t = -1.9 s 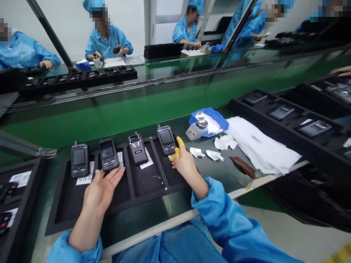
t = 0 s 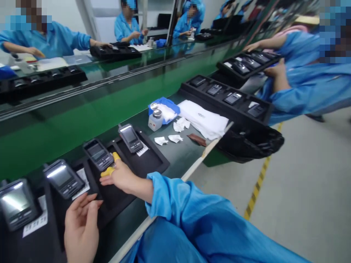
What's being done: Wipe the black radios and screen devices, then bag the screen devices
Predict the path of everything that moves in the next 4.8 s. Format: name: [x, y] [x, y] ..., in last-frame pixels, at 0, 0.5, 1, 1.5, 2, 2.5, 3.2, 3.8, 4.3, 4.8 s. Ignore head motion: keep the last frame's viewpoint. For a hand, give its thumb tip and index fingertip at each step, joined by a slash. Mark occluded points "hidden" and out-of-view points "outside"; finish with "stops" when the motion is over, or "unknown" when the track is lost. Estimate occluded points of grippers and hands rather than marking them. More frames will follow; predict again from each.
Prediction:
small white wipe: [175, 138] [175, 138] [173, 134] [155, 124] [126, 139] [132, 137] [122, 118] [100, 164] [106, 168] [113, 163]
left hand: [95, 198]/[87, 194] [123, 189]/[112, 178] [130, 179]/[122, 171] [155, 173]/[151, 163] [158, 167]/[144, 155] [157, 167]/[144, 155] [126, 179]/[123, 172] [138, 180]/[122, 171] stops
right hand: [108, 174]/[112, 156] [148, 150]/[140, 140] [177, 133]/[174, 134] [162, 125]/[155, 123] [130, 140]/[129, 142] [137, 134]/[131, 138] [132, 116]/[118, 113] [102, 166]/[103, 165] [104, 169]/[105, 169] [114, 162]/[110, 166]

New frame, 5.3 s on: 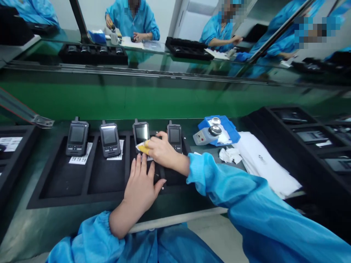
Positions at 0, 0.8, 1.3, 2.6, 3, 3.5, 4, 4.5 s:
small white wipe: [140, 147] [104, 130] [103, 131] [81, 125] [75, 126] [83, 128] [81, 152] [105, 160]
left hand: [163, 178]/[153, 162] [134, 177]/[122, 159] [133, 177]/[123, 161] [89, 170]/[89, 158] [92, 170]/[89, 158] [94, 171]/[90, 159] [61, 171]/[67, 163] [66, 170]/[71, 164]
right hand: [144, 150]/[142, 151] [109, 133]/[107, 135] [107, 136]/[108, 138] [88, 131]/[88, 134] [78, 129]/[81, 132] [88, 128]/[88, 131] [85, 152]/[84, 153] [109, 159]/[111, 160]

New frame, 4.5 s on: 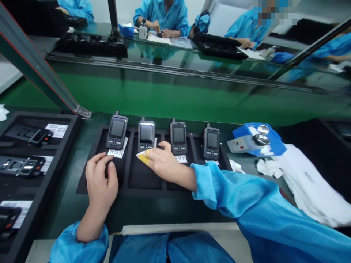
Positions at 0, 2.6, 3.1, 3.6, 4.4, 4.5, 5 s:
black screen device with antenna: [212, 142] hidden [217, 144] [252, 142] hidden hidden [303, 173]
white translucent bag with recycling logo: hidden [185, 179] [191, 186] [187, 185] [186, 191] [186, 189] [206, 192]
left hand: [111, 162]/[113, 157] [196, 164]/[187, 163] [212, 163]/[193, 158] [212, 170]/[196, 162] [213, 176]/[202, 174] [217, 176]/[205, 169] [237, 167]/[213, 168]
right hand: [147, 155]/[146, 157] outside/[338, 107] [209, 118]/[208, 117] [256, 116]/[248, 117] unknown

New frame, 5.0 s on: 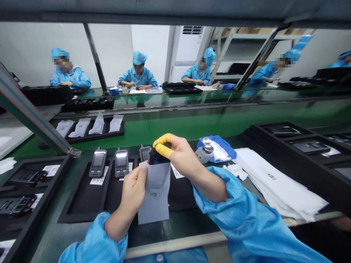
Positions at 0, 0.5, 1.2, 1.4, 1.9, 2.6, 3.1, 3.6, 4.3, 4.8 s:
black screen device with antenna: [157, 158] [169, 181] hidden hidden hidden hidden hidden hidden hidden hidden
black screen device with antenna: [145, 153] [145, 153] [145, 153] [145, 153] [145, 153] [145, 153] [147, 156] [151, 153] [147, 152] [142, 165]
white translucent bag with recycling logo: [154, 193] [165, 166] [176, 167] [176, 162] stops
white translucent bag with recycling logo: hidden hidden hidden hidden [278, 164] [149, 189] [138, 194] [136, 194] [139, 196] [141, 191]
left hand: [148, 164]/[153, 172] [156, 146]/[164, 149] [183, 201]/[182, 184] [181, 199]/[182, 184] [180, 193]/[177, 181] [147, 169]/[149, 171] [137, 172]/[136, 174] [136, 173]/[135, 174] [135, 172]/[134, 174] [130, 165]/[134, 175]
right hand: [154, 145]/[155, 146] [168, 189]/[159, 152] [197, 154]/[197, 146] [259, 151]/[257, 149] [274, 153]/[276, 154] [150, 165]/[156, 157] [142, 144]/[144, 145] [146, 140]/[146, 140] [143, 132]/[146, 135] [133, 154]/[134, 154]

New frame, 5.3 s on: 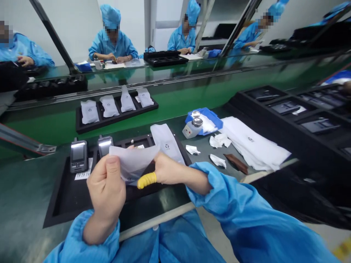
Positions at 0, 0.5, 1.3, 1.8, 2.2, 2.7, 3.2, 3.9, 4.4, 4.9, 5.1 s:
black screen device with antenna: [105, 146] [105, 146] [105, 146] [105, 146] [105, 146] [105, 146] [105, 146] [104, 142] [86, 119] [101, 138] [97, 140]
white translucent bag with recycling logo: [134, 164] [139, 153] [136, 164] stops
white translucent bag with recycling logo: hidden hidden hidden [265, 126] [134, 151] [110, 186] [93, 172] [97, 172] [98, 173] [105, 171] [104, 173]
white translucent bag with recycling logo: hidden hidden hidden [264, 126] [136, 150] [119, 187] [105, 193] stops
left hand: [113, 155]/[123, 154] [132, 154]/[125, 146] [152, 163]/[153, 158] [152, 162]/[145, 151] [140, 150]/[141, 138] [106, 162]/[113, 164] [78, 163]/[70, 154] [91, 163]/[97, 166] [103, 165]/[99, 166] [110, 166]/[108, 166] [110, 164]/[111, 161]
right hand: [137, 195]/[123, 162] [135, 145]/[134, 140] [251, 123]/[253, 123] [266, 109]/[264, 111] [144, 155]/[145, 154] [116, 154]/[112, 149] [102, 149]/[98, 143] [96, 140]/[101, 140] [88, 74]/[94, 87] [96, 105]/[102, 113] [89, 109]/[97, 119]

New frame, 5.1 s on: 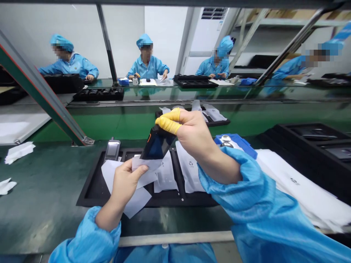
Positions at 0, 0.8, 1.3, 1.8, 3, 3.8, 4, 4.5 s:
black screen device with antenna: [157, 142] [158, 138] [141, 156] [149, 155] hidden hidden hidden hidden
black screen device with antenna: [112, 151] [112, 151] [112, 151] [112, 151] [110, 153] [150, 129] [159, 117] [152, 112]
white translucent bag with recycling logo: [145, 170] [153, 148] [143, 141] [148, 140] [134, 170] stops
white translucent bag with recycling logo: [129, 191] [129, 191] [129, 191] [124, 185] [73, 184] [104, 177] [116, 173] [130, 181]
left hand: [148, 165]/[146, 162] [144, 133]/[149, 127] [138, 108]/[153, 111] [116, 178]/[106, 187] [72, 174]/[70, 175] [114, 160]/[113, 158] [124, 156]/[124, 160] [134, 160]/[127, 163]
right hand: [155, 119]/[156, 127] [161, 144]/[156, 114] [137, 163]/[134, 145] [144, 141]/[148, 136] [105, 140]/[109, 141] [151, 105]/[151, 107] [171, 80]/[168, 89] [172, 67]/[158, 77]

